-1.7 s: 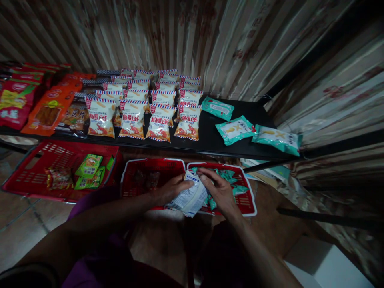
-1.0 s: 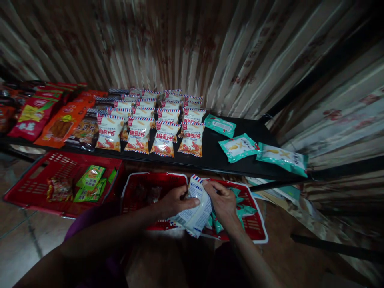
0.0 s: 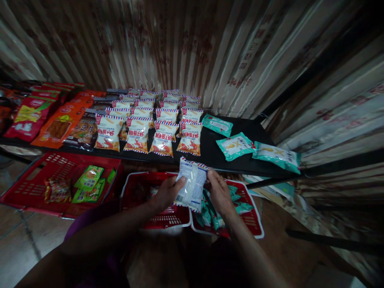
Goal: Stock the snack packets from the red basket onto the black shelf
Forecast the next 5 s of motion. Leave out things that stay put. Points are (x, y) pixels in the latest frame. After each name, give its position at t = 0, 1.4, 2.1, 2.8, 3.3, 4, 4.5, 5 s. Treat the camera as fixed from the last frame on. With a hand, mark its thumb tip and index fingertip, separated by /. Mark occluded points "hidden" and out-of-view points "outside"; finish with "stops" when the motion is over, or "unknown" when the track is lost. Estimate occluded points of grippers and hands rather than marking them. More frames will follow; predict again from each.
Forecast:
white shrimp snack packet with striped edges: (191, 184) (191, 174) (190, 177) (205, 171) (201, 176) (207, 179) (208, 175) (210, 172)
small teal packet: (217, 126) (217, 126) (217, 126) (217, 126) (217, 126) (217, 126) (224, 122) (238, 127)
teal and white snack packet: (235, 146) (235, 146) (235, 146) (235, 146) (235, 146) (235, 146) (235, 146) (255, 148)
left hand: (188, 178)/(189, 188) (186, 173)/(185, 171) (190, 175)/(186, 172) (191, 181)/(189, 177) (193, 180)/(194, 175) (204, 182)/(200, 173) unknown
right hand: (208, 172)/(201, 169) (203, 184)/(199, 177) (205, 189)/(205, 177) (218, 189)/(219, 180) (204, 194)/(202, 189) (232, 151)/(230, 145) (214, 127)/(213, 122) (222, 132)/(222, 127)

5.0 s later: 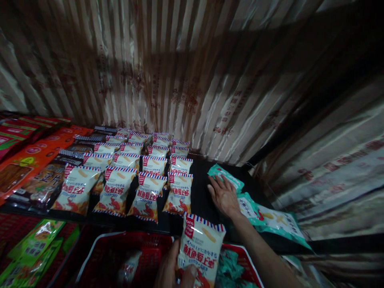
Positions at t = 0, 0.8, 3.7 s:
white shrimp snack packet with striped edges: (200, 252) (229, 236) hidden
teal and white snack packet: (247, 209) (239, 208) (239, 208)
left hand: (190, 266)/(183, 236) (217, 241)/(206, 218) (175, 238)/(188, 226)
right hand: (211, 184)/(211, 177) (232, 243)/(224, 219) unknown

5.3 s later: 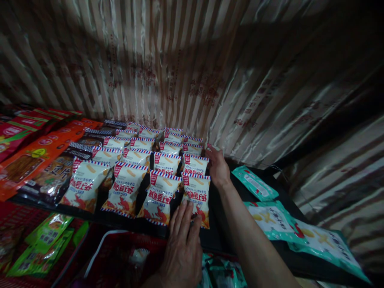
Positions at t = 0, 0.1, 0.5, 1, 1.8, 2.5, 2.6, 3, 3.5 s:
white shrimp snack packet with striped edges: (212, 152) (215, 160) (215, 160) (215, 160) (215, 160) (218, 161) (217, 158) (213, 155) (212, 155)
left hand: (192, 239)/(203, 216) (191, 239)/(202, 216) (191, 240)/(199, 213) (190, 240)/(196, 213) (190, 241)/(197, 215) outside/(233, 280) (213, 284)/(229, 272) (211, 274)/(221, 263) (211, 275)/(221, 261)
right hand: (221, 150)/(210, 148) (226, 157)/(213, 154) (219, 173)/(208, 166) (209, 173)/(203, 166) (219, 187)/(213, 179) (217, 169)/(225, 161) (212, 164)/(222, 156) (206, 162)/(212, 152) (206, 162)/(211, 153)

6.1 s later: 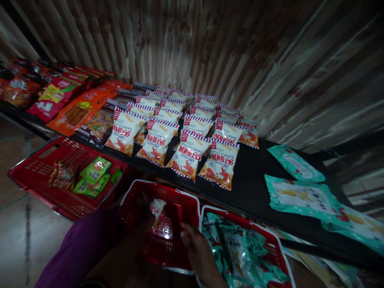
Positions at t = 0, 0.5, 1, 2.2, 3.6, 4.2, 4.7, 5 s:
white shrimp snack packet with striped edges: (158, 212) (172, 220) (204, 240) (233, 206) (245, 232) (241, 225) (240, 198) (244, 187)
right hand: (184, 234)/(178, 225) (189, 227)/(183, 221) (226, 234)/(218, 218) (260, 188)/(252, 188) (271, 203)/(266, 207) (275, 198)/(267, 203) (266, 206)/(248, 195) (247, 219)/(249, 189)

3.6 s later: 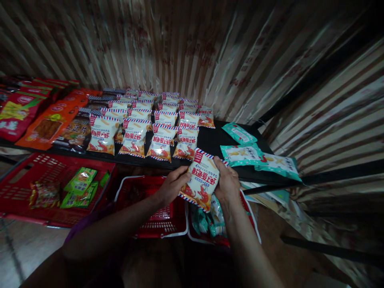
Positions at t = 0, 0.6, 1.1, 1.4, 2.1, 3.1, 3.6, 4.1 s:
white shrimp snack packet with striped edges: (202, 179) (200, 177) (197, 160) (197, 152) (192, 165) (194, 175) (195, 180) (197, 174)
left hand: (193, 174)/(197, 173) (192, 182)/(194, 169) (188, 172)/(186, 156) (185, 165)/(183, 151) (186, 159)/(188, 155) (181, 156)/(180, 154) (179, 162)/(179, 165) (177, 155)/(177, 157)
right hand: (212, 157)/(213, 162) (216, 154)/(215, 160) (209, 159)/(202, 158) (197, 169)/(201, 153) (194, 184)/(197, 161) (205, 188)/(206, 179) (216, 179)/(214, 178) (211, 181)/(208, 174)

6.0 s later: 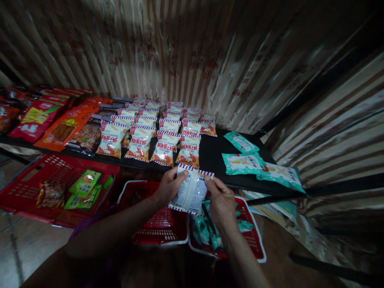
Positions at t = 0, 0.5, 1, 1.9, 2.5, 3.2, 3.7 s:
white shrimp snack packet with striped edges: (191, 190) (201, 187) (209, 185) (204, 167) (219, 164) (213, 168) (202, 180)
left hand: (190, 171)/(191, 174) (198, 190)/(198, 180) (198, 189)/(200, 196) (191, 172)/(197, 178) (207, 199)/(210, 176) (201, 179)/(199, 185) (196, 167)/(197, 170)
right hand: (205, 177)/(204, 176) (216, 172)/(215, 172) (225, 172)/(226, 173) (215, 181)/(214, 179) (204, 190)/(218, 171) (221, 178)/(215, 175) (213, 189)/(206, 182)

